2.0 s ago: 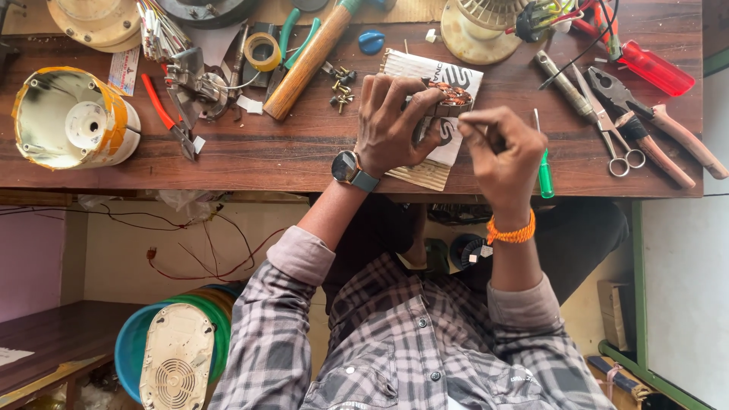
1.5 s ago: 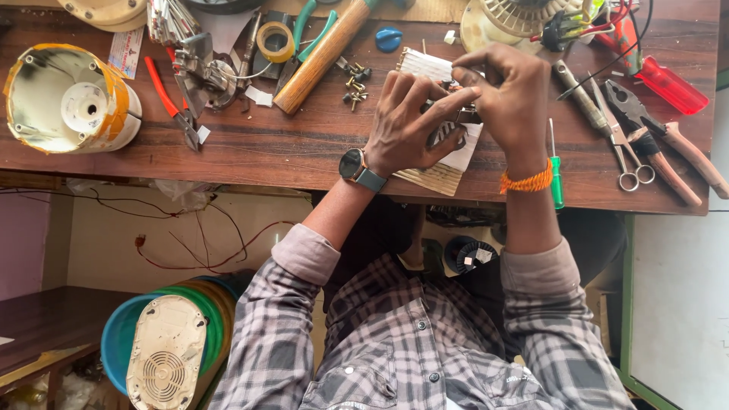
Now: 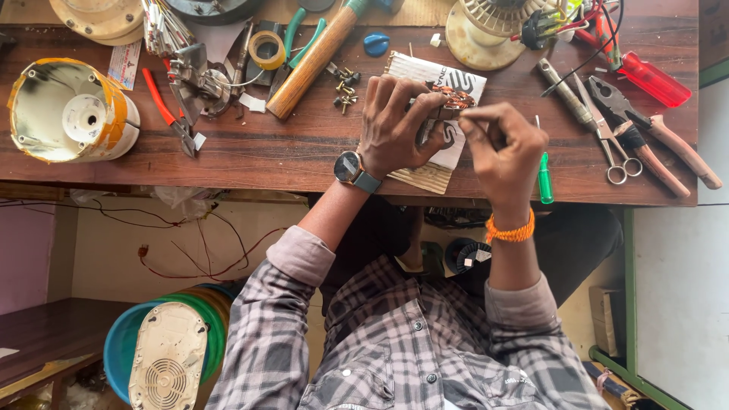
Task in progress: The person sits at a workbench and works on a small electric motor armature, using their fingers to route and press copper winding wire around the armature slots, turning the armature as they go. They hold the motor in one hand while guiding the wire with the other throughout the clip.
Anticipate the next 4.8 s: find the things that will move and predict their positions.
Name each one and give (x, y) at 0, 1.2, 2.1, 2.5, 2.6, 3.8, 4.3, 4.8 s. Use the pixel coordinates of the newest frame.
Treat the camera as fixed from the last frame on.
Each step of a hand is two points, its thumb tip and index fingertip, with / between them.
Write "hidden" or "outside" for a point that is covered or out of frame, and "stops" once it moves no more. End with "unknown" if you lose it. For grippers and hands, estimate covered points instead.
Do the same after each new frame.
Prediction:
thin copper winding wire: (458, 114) (463, 120) (456, 121) (449, 79) (443, 78) (452, 138) (449, 95) (474, 101)
left hand: (439, 120)/(439, 96) (453, 127)/(452, 99) (443, 120)/(440, 92) (448, 124)/(444, 89) (452, 126)/(448, 90) (446, 122)/(443, 97) (443, 119)/(443, 85) (459, 129)/(457, 95)
right hand: (465, 117)/(467, 115) (470, 127)/(470, 119) (464, 125)/(466, 121) (457, 75)/(454, 71) (454, 74)/(450, 70) (460, 149)/(462, 142) (459, 95)/(458, 89) (479, 102)/(480, 95)

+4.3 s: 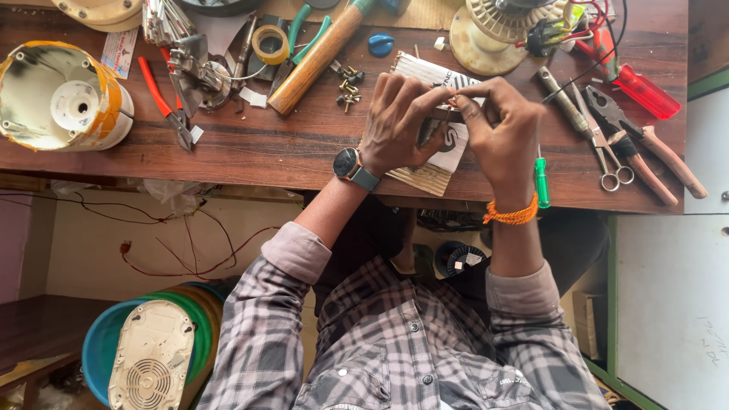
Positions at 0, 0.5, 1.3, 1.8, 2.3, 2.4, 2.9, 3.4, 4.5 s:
thin copper winding wire: (453, 98) (477, 105) (453, 136) (452, 130) (455, 87) (467, 85) (469, 130) (445, 149) (482, 106)
left hand: (446, 121)/(449, 87) (462, 132)/(461, 98) (456, 131)/(460, 101) (450, 125)/(446, 101) (458, 132)/(461, 94) (459, 133)/(463, 99) (456, 128)/(457, 101) (462, 136)/(462, 101) (457, 129)/(459, 98)
right hand: (463, 98)/(463, 92) (482, 106)/(483, 99) (459, 144)/(457, 136) (460, 136)/(464, 130) (465, 85)/(462, 80) (468, 87)/(470, 81) (473, 138)/(475, 133) (451, 153)/(451, 148) (486, 101)/(490, 98)

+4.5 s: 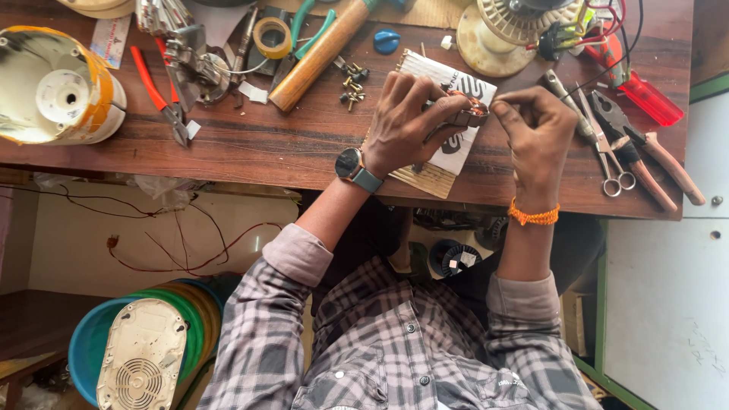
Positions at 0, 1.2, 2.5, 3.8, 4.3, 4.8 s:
thin copper winding wire: (489, 108) (469, 112) (454, 149) (485, 127) (455, 147) (458, 129)
left hand: (463, 130)/(467, 99) (453, 127)/(451, 98) (468, 140)/(470, 103) (464, 131)/(463, 100) (468, 136)/(463, 99) (465, 132)/(456, 102)
right hand: (493, 103)/(497, 100) (475, 114)/(479, 114) (458, 156)/(460, 150) (489, 131)/(495, 126) (459, 156)/(462, 149) (467, 135)/(468, 128)

